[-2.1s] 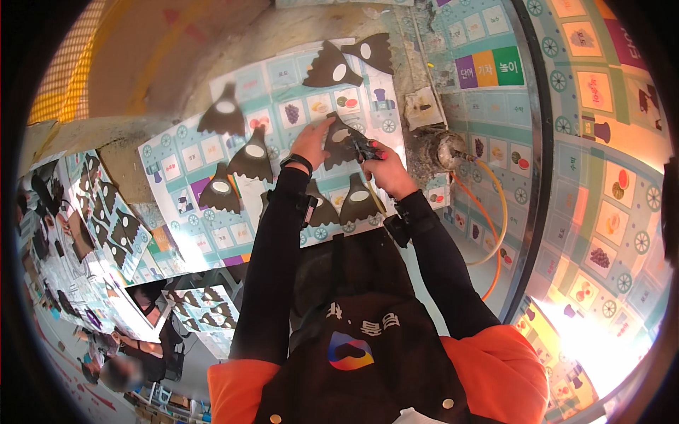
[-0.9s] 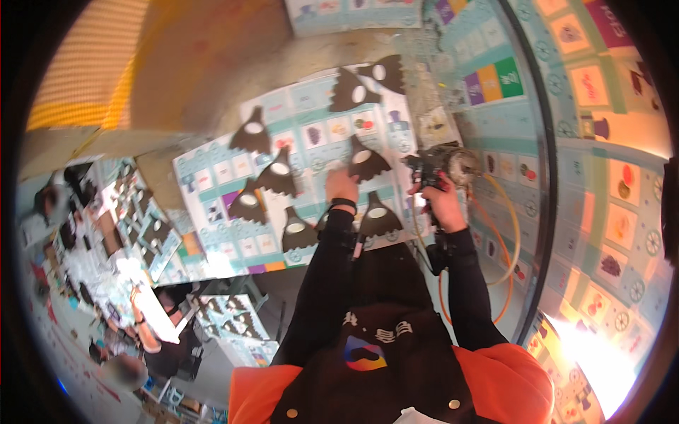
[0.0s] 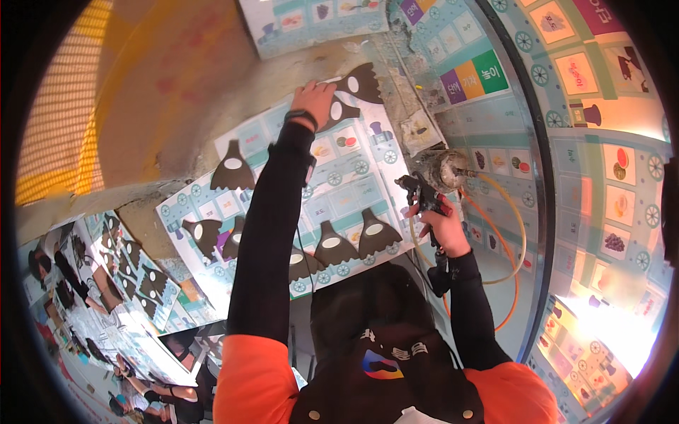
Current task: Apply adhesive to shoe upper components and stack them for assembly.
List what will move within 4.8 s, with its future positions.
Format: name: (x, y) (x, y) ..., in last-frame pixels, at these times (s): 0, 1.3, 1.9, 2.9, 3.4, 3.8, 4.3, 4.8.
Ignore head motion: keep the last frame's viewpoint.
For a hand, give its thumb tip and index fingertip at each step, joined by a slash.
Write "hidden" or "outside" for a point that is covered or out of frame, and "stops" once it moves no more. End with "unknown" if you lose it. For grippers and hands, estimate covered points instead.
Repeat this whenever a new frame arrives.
adhesive spray gun: (423, 196) (385, 181) (381, 184) (377, 179) (393, 180) (431, 189) (435, 213) (405, 188)
black shoe upper piece: (337, 109) (357, 178) (356, 179) (354, 179) (355, 177) (302, 136) (254, 133) (254, 133)
black shoe upper piece: (360, 84) (360, 84) (360, 84) (360, 84) (360, 84) (360, 84) (360, 76) (364, 172)
left hand: (325, 114)/(328, 90) (349, 196)/(345, 157) (348, 197)/(344, 158) (348, 197)/(330, 152) (350, 195)/(337, 190) (304, 140)/(284, 138) (377, 100)/(374, 88) (341, 202)/(350, 193)
right hand: (425, 216)/(417, 198) (387, 196)/(380, 188) (385, 197)/(379, 186) (378, 193)/(373, 179) (394, 198)/(387, 186) (432, 209)/(424, 192) (437, 231)/(432, 211) (408, 208)/(398, 191)

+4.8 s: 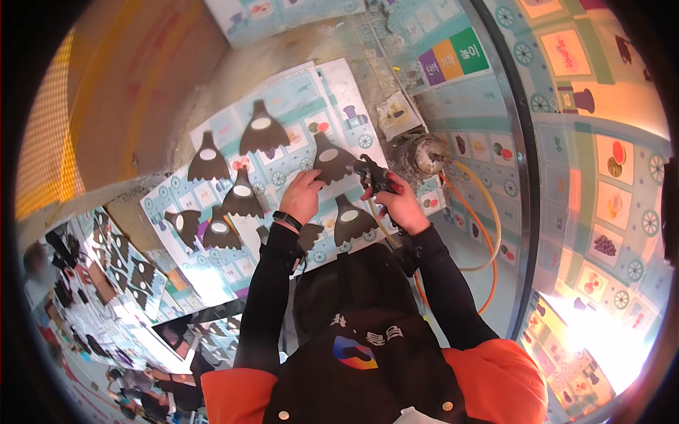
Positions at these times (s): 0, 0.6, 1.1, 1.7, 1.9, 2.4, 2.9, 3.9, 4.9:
adhesive spray gun: (376, 177) (350, 165) (348, 162) (362, 161) (353, 172) (353, 166) (359, 161) (398, 171) (353, 173)
black shoe upper piece: (333, 160) (330, 162) (330, 162) (334, 161) (332, 162) (330, 161) (333, 159) (290, 98) (290, 98)
black shoe upper piece: (208, 160) (208, 160) (208, 160) (208, 160) (208, 160) (208, 160) (208, 160) (254, 189) (332, 169)
left hand: (313, 191)/(322, 181) (318, 176)/(321, 139) (317, 175)/(321, 139) (319, 175)/(322, 139) (318, 175)/(321, 139) (318, 175)/(316, 141) (329, 178)/(313, 172) (254, 198)/(253, 192) (319, 181)/(327, 144)
right hand: (379, 197)/(368, 180) (355, 179)/(349, 172) (353, 177)/(346, 170) (363, 175)/(358, 164) (356, 185)/(350, 175) (357, 180)/(351, 171) (361, 179)/(357, 166) (398, 189)/(391, 174) (357, 188)/(352, 181)

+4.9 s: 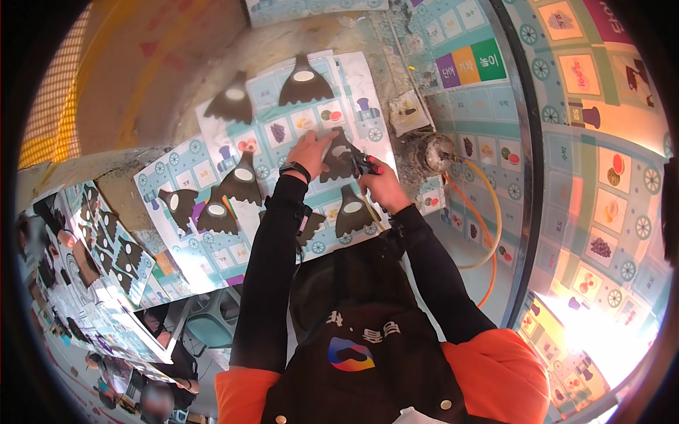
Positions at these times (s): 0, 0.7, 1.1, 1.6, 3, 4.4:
adhesive spray gun: (362, 163) (368, 165) (367, 160) (365, 164) (418, 199) (416, 215)
black shoe upper piece: (242, 180) (242, 180) (242, 180) (242, 180) (239, 184) (292, 177)
left hand: (324, 169)/(337, 133) (324, 169)/(336, 132) (324, 169)/(337, 131) (324, 168)/(336, 130) (234, 189)/(218, 178) (218, 222)/(200, 209)
right hand: (365, 179)/(360, 171) (371, 180)/(366, 170) (365, 176)/(362, 167) (366, 179)/(361, 168) (418, 212)/(426, 192) (317, 177)/(329, 168)

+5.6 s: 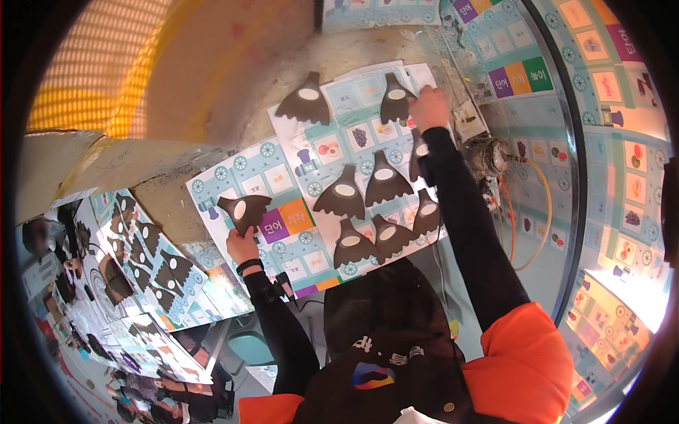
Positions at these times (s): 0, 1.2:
black shoe upper piece: (245, 211) (298, 127)
left hand: (251, 230)/(237, 233) (277, 308)/(267, 304)
right hand: (403, 100)/(415, 95) (433, 181)/(436, 175)

